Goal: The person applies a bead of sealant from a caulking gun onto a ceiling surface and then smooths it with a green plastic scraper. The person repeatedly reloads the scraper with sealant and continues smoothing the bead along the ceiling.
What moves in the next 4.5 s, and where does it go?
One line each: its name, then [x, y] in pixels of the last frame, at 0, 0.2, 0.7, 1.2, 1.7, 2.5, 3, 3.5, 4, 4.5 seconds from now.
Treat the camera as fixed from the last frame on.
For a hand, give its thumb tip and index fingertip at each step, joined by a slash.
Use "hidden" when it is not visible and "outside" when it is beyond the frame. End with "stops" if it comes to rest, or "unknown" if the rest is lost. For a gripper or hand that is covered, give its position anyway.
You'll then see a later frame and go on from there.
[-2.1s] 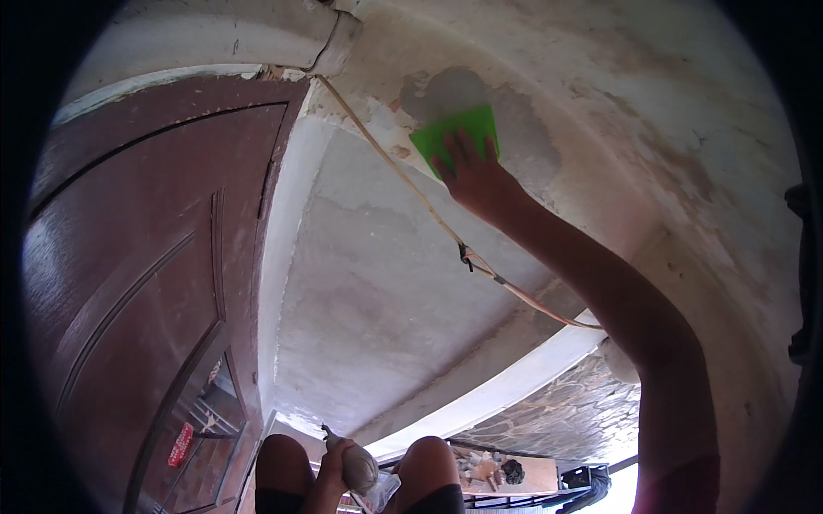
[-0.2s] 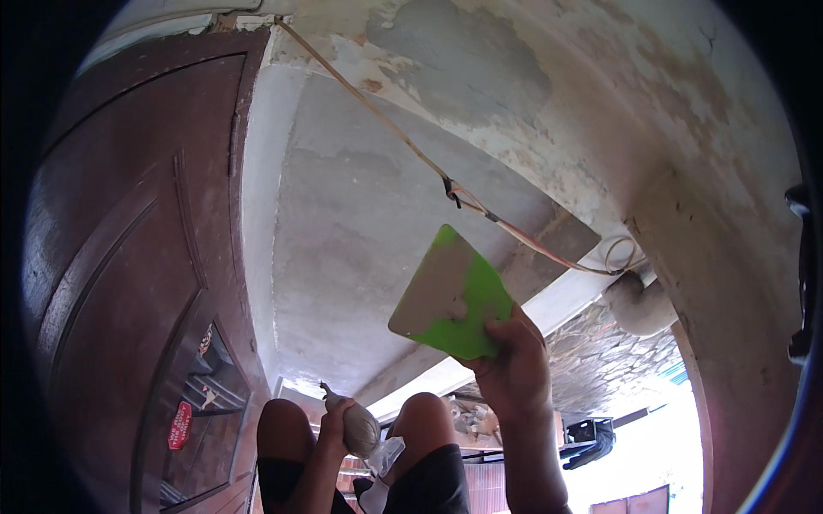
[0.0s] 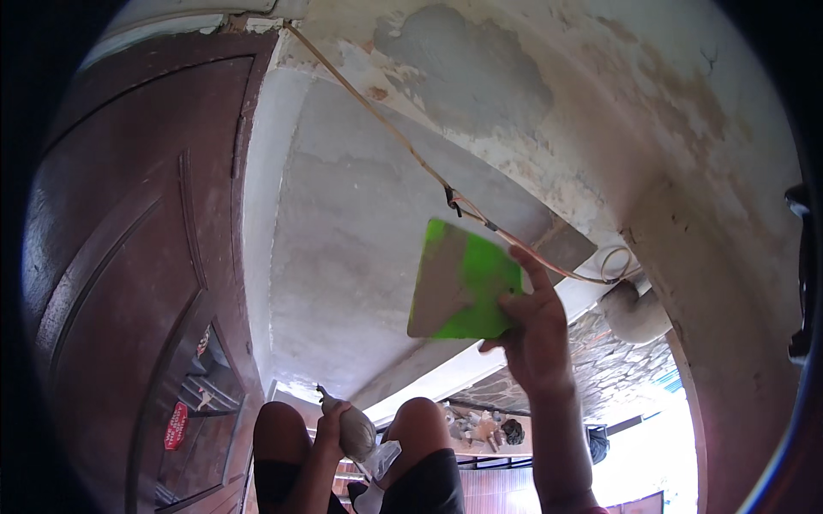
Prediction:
green plastic scraper: [460, 284] [460, 262] [486, 192] [536, 146] [519, 155] [578, 132] [516, 206] [501, 174] [517, 179] [533, 184]
right hand: [508, 298]/[503, 258] [506, 280]/[502, 240] [525, 198]/[521, 179] [552, 140]/[555, 129] [537, 147]/[543, 134] [601, 146]/[607, 131] [551, 228]/[548, 217] [513, 183]/[521, 181] [536, 189]/[544, 191] [552, 204]/[558, 204]

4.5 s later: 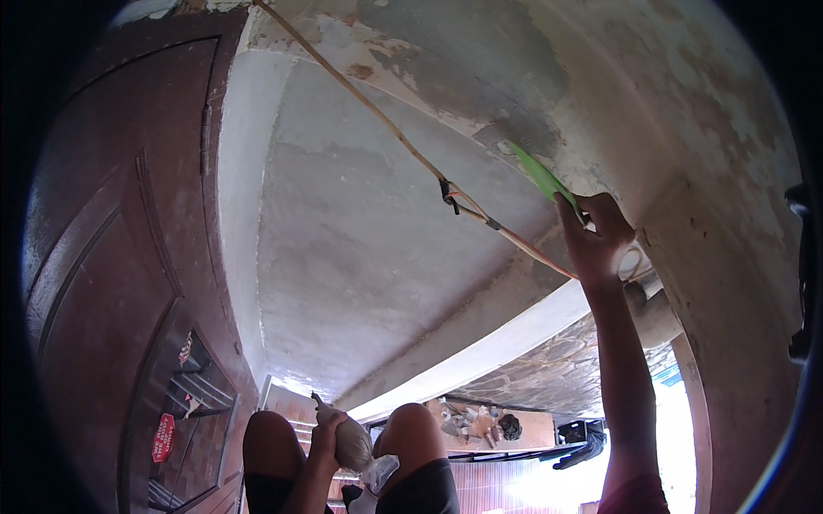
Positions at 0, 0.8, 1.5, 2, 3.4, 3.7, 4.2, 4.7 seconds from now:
green plastic scraper: [543, 177] [528, 282] [513, 237] [518, 171] [507, 211] [479, 174] [509, 182] [519, 228]
right hand: [564, 201]/[571, 201] [555, 316]/[560, 319] [535, 268]/[539, 256] [543, 190]/[546, 187] [531, 231]/[532, 226] [499, 190]/[491, 182] [529, 207]/[518, 194] [545, 250]/[538, 233]

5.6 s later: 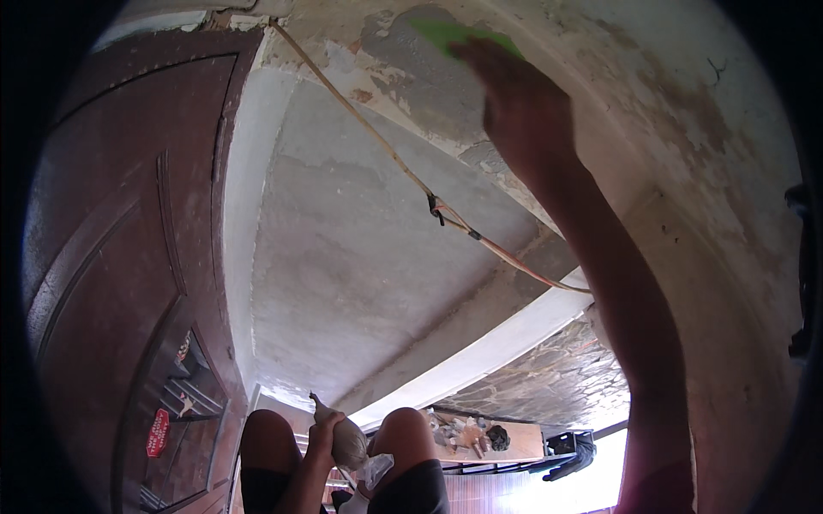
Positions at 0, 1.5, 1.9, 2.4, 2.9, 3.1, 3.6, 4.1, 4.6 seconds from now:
green plastic scraper: [463, 42] [470, 79] [473, 148] [451, 86] [482, 79] [469, 41] [483, 115] [455, 156] [441, 22]
left hand: [339, 415]/[339, 418] [338, 414]/[340, 417] [329, 415]/[330, 418] [345, 413]/[344, 416] [340, 412]/[340, 415] [347, 412]/[349, 415] [355, 422]/[354, 422] [352, 420]/[351, 421] [352, 415]/[352, 417]
right hand: [496, 83]/[466, 53] [452, 114]/[440, 83] [462, 189]/[444, 152] [438, 125]/[426, 92] [472, 117]/[460, 81] [456, 79]/[441, 46] [462, 160]/[455, 120] [439, 194]/[427, 160] [417, 53]/[406, 20]

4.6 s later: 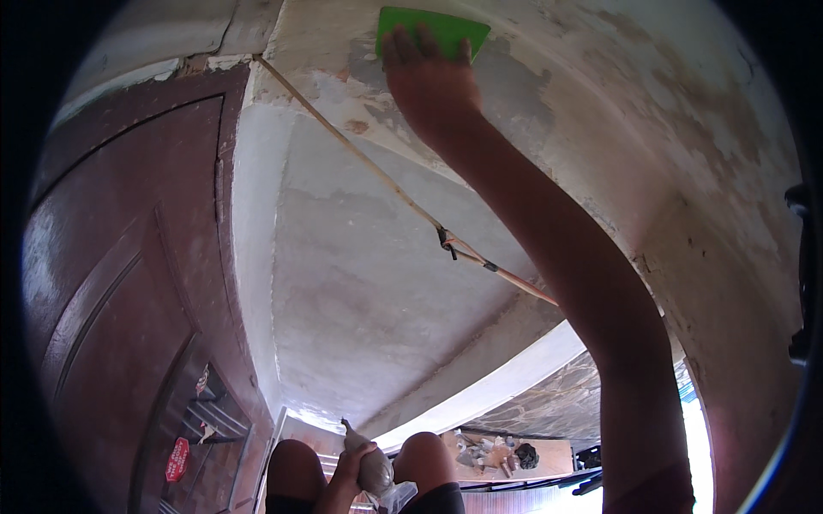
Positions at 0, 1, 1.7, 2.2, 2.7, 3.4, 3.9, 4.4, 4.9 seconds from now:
green plastic scraper: [431, 37] [415, 135] [441, 88] [456, 27] [411, 135] [393, 148] [453, 41] [439, 81] [436, 146]
left hand: [372, 445]/[372, 447] [365, 439]/[365, 441] stops
right hand: [409, 75]/[393, 40] [399, 183]/[386, 150] [421, 126]/[406, 91] [431, 57]/[421, 16] [398, 164]/[383, 124] [375, 171]/[361, 130] [422, 82]/[416, 50] [426, 115]/[408, 68] [417, 184]/[407, 149]

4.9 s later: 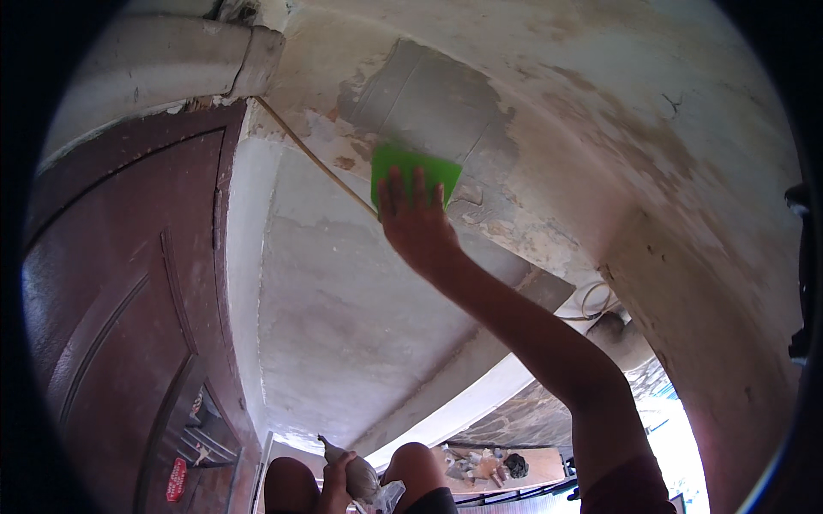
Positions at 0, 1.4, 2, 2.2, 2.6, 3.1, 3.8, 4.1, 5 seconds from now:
green plastic scraper: [414, 179] [459, 145] [420, 73] [384, 150] [426, 69] [419, 173] [464, 180] [475, 164] [506, 258]
right hand: [397, 213]/[389, 182] [445, 174]/[436, 141] [396, 99]/[396, 66] [364, 179]/[356, 149] [412, 93]/[396, 56] [405, 205]/[393, 166] [475, 222]/[455, 180] [480, 193]/[455, 163] [534, 266]/[531, 242]

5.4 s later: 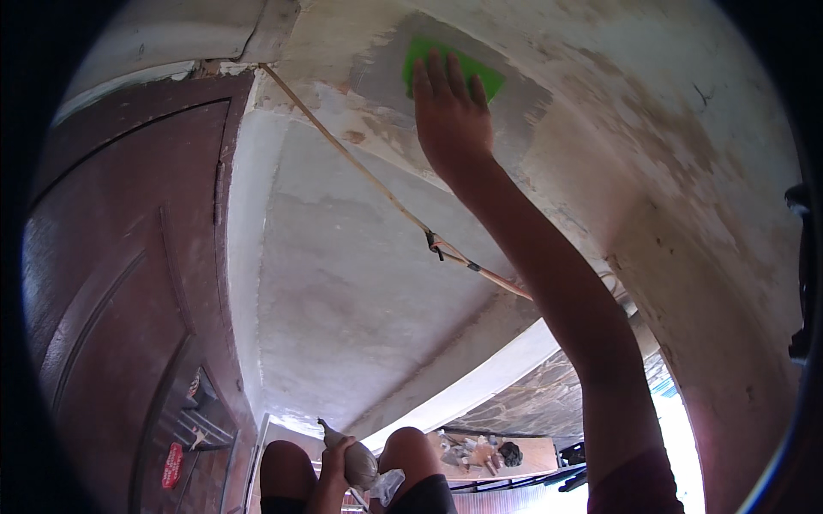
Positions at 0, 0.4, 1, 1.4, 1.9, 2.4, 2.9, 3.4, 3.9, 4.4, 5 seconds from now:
green plastic scraper: [451, 75] [441, 155] [381, 59] [470, 135] [399, 64] [543, 194] [436, 443] [414, 441] [394, 452] [392, 475] [417, 474]
plastic piping bag of grey filler: [359, 464] [357, 463] [363, 463] [358, 461] [363, 463] [353, 462] [355, 471] [352, 463] outside outside outside
left hand: [350, 439]/[351, 442] [347, 437]/[348, 439] [355, 438]/[353, 441] [351, 436]/[349, 439] [358, 440]/[355, 443] [345, 437]/[346, 440] [355, 444]/[356, 447] [357, 444]/[358, 447] [374, 499]/[384, 501] outside [451, 513]/outside
right hand: [427, 102]/[422, 62] [438, 191]/[421, 159] [415, 76]/[369, 74] [502, 168]/[460, 150] [435, 87]/[389, 75] [564, 221]/[536, 195] [441, 456]/[440, 447] [430, 452]/[426, 438] [414, 450]/[402, 436] [414, 472]/[401, 457] [443, 485]/[429, 468]

